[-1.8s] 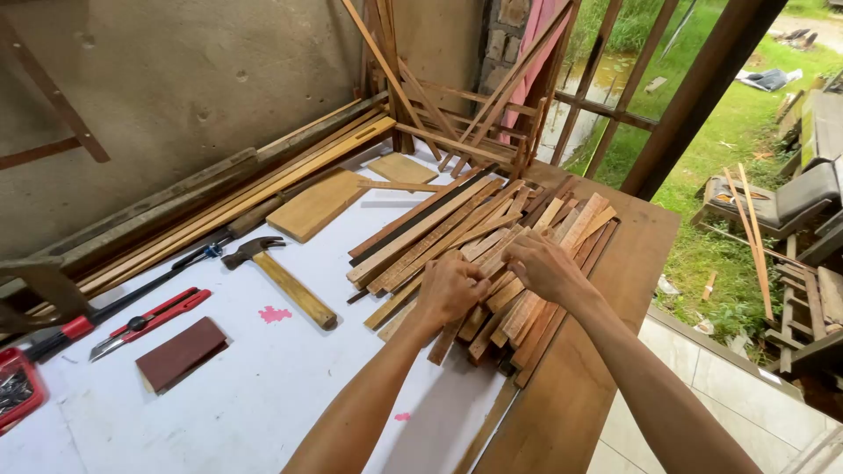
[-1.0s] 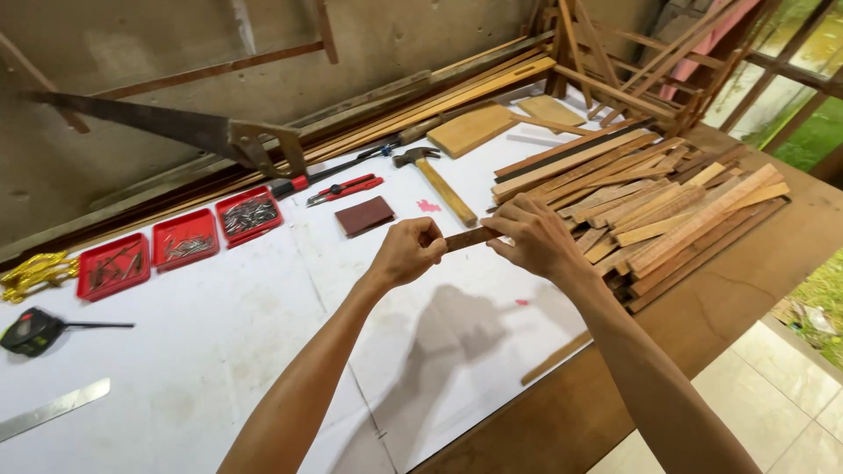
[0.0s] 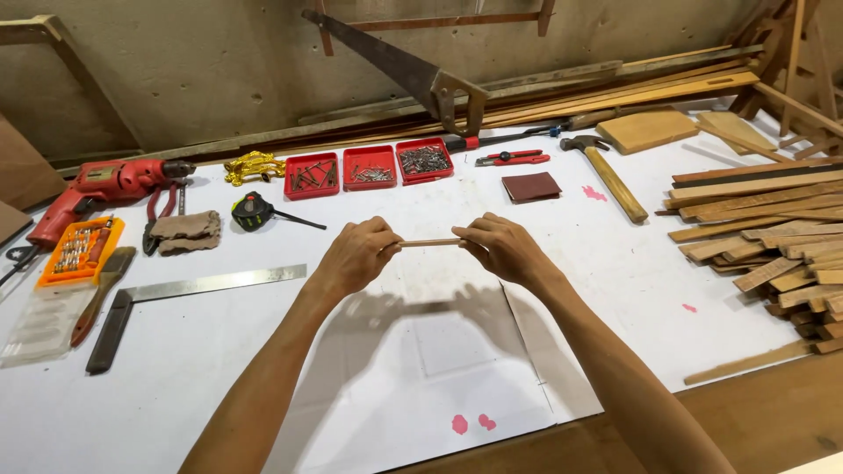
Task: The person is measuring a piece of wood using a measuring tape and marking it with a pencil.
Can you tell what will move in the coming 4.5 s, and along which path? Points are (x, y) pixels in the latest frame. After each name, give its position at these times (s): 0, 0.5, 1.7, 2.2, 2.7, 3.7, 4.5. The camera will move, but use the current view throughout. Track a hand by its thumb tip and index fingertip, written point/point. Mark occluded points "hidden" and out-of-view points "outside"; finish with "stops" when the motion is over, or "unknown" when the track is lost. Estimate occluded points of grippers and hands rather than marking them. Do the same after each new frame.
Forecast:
short flat wooden strip: (429, 242) (395, 247) (399, 240) (401, 238) (390, 231) stops
left hand: (399, 249)/(397, 246) (364, 253)/(368, 242) (372, 260)/(371, 251) (379, 255)/(379, 242) (450, 257)/(451, 236) (522, 148)/(516, 138) (497, 146)/(502, 149)
right hand: (463, 243)/(453, 231) (435, 242)/(434, 236) (438, 245)/(433, 239) (434, 240)/(432, 236) (514, 250)/(511, 231) (551, 155)/(548, 135) (542, 147)/(535, 141)

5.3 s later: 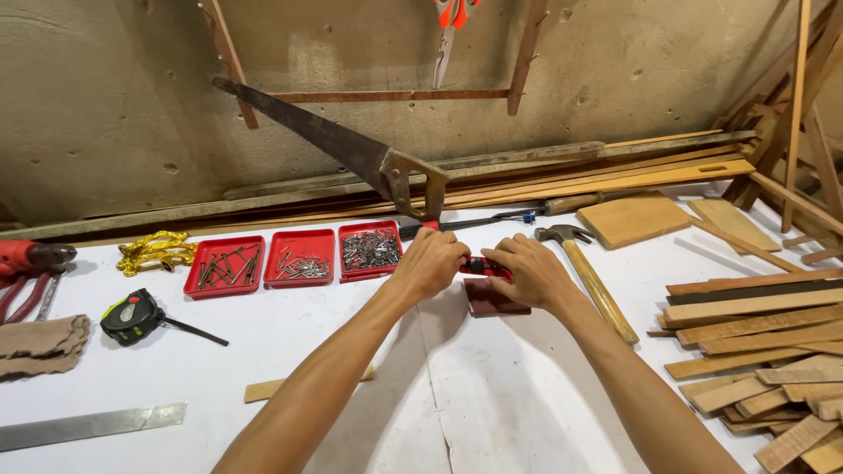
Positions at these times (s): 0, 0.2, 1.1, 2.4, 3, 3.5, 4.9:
red utility knife: (477, 266) (461, 290) (320, 390) (296, 406) (299, 406) (312, 402) (223, 427)
left hand: (461, 257)/(464, 260) (448, 290)/(448, 282) (278, 423)/(296, 408) outside/(251, 451) outside/(251, 457) (296, 467)/(267, 445) outside/(198, 448)
right hand: (488, 279)/(485, 253) (478, 314)/(474, 286) (307, 412)/(315, 385) (320, 422)/(307, 423) (332, 414)/(329, 421) (344, 412)/(334, 417) (272, 409)/(273, 399)

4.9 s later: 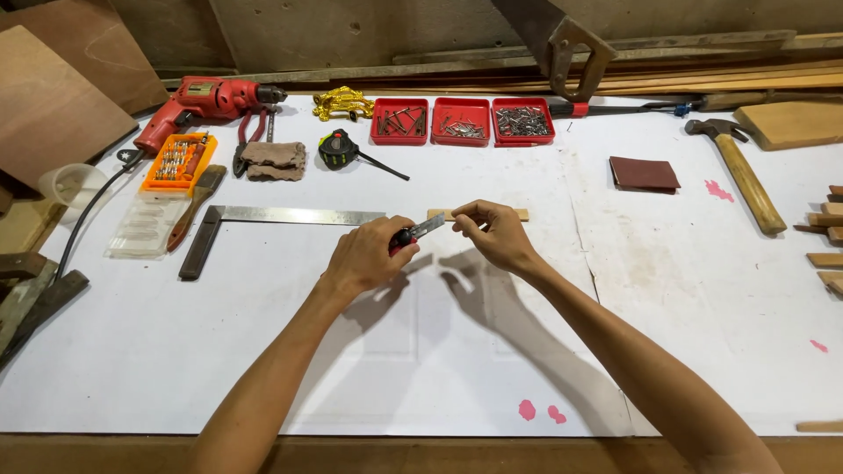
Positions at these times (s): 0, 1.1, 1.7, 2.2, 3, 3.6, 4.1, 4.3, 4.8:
short flat wooden strip: (478, 215) (479, 269) (476, 274) (474, 272) stops
red utility knife: (394, 242) (391, 259) (409, 263) (414, 244) (413, 241) (412, 255) (414, 251) (419, 260) (418, 243)
left hand: (416, 251)/(409, 233) (422, 264)/(429, 238) (446, 267)/(450, 255) (449, 245)/(456, 235) (450, 240)/(454, 229) (449, 256)/(455, 247) (452, 253)/(457, 243) (454, 265)/(457, 256) (455, 242)/(455, 231)
right hand: (459, 219)/(454, 216) (464, 252)/(477, 251) (469, 288)/(475, 239) (469, 285)/(474, 231) (464, 286)/(473, 227) (465, 287)/(474, 227) (463, 286)/(482, 221) stops

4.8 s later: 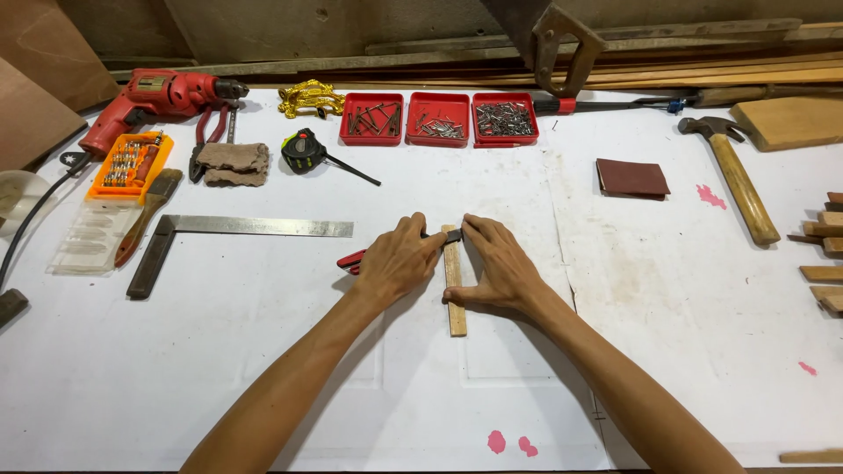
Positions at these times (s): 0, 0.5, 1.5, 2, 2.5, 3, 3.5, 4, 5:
short flat wooden strip: (453, 280) (453, 280) (457, 280) (463, 277) (464, 277) (466, 277) (468, 265) stops
red utility knife: (399, 250) (401, 249) (389, 270) (403, 261) (406, 253) (410, 244) (407, 241) (402, 271) (413, 229)
left hand: (438, 250)/(439, 238) (440, 251)/(441, 236) (422, 262)/(425, 238) (441, 260)/(447, 238) (446, 251)/(451, 229) (449, 242)/(452, 221) (444, 235)/(443, 214) (441, 271)/(442, 260) (451, 231)/(450, 224)
right hand: (445, 299)/(469, 226) (444, 301)/(470, 223) (449, 264)/(455, 265) (457, 259)/(460, 269) (459, 258)/(459, 268) (459, 258)/(462, 264) (470, 244)/(469, 247) (473, 279)/(481, 225) (469, 284)/(483, 213)

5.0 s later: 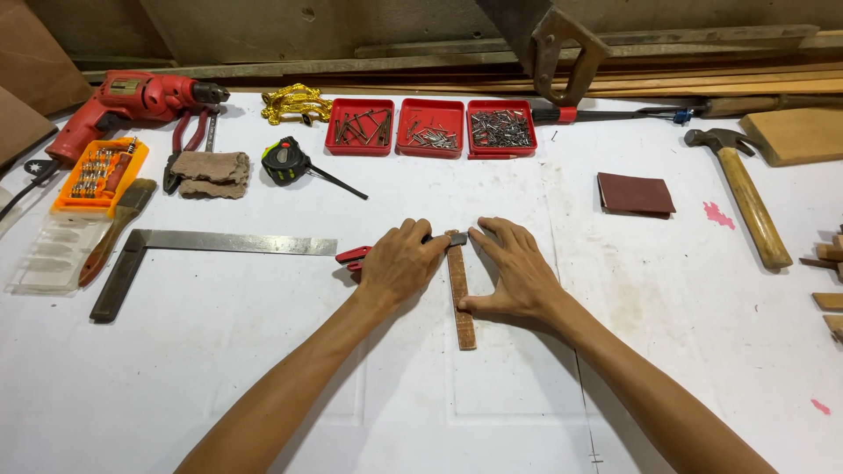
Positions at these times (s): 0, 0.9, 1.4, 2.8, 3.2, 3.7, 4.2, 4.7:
red utility knife: (400, 250) (404, 280) (403, 243) (404, 250) (405, 273) (404, 274) (403, 244) (405, 289)
left hand: (442, 252)/(440, 244) (445, 282)/(444, 273) (443, 241)/(441, 233) (445, 250)/(443, 241) (446, 274)/(446, 266) (445, 275)/(445, 265) (442, 242)/(442, 237) (448, 293)/(444, 284)

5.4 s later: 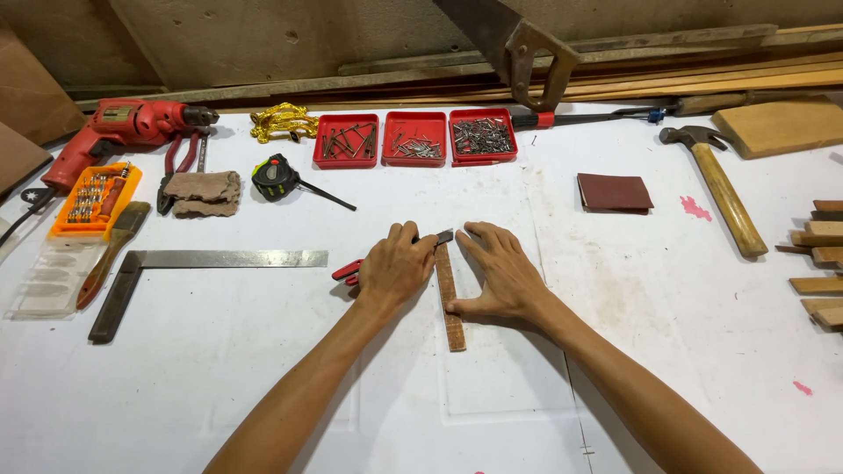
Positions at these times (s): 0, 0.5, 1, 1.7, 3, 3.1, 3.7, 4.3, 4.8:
short flat wooden strip: (448, 292) (449, 295) (450, 295) (450, 297) (488, 272) (486, 274) (481, 265) (487, 266) (492, 271)
red utility knife: (393, 255) (388, 294) (393, 273) (382, 276) (384, 296) (383, 295) (390, 309) (408, 298) (409, 292)
left hand: (432, 256)/(431, 243) (429, 292)/(429, 284) (432, 272)/(432, 264) (419, 268)/(421, 256) (404, 291)/(403, 279) (405, 288)/(402, 280) (433, 306)/(427, 254) (437, 291)/(436, 261) (437, 276)/(439, 266)
right hand: (447, 312)/(464, 235) (451, 314)/(458, 241) (450, 314)/(464, 238) (449, 317)/(466, 239) (468, 276)/(463, 262) (466, 277)/(459, 264) (457, 273)/(468, 269) (454, 274)/(467, 274) (449, 272)/(462, 271)

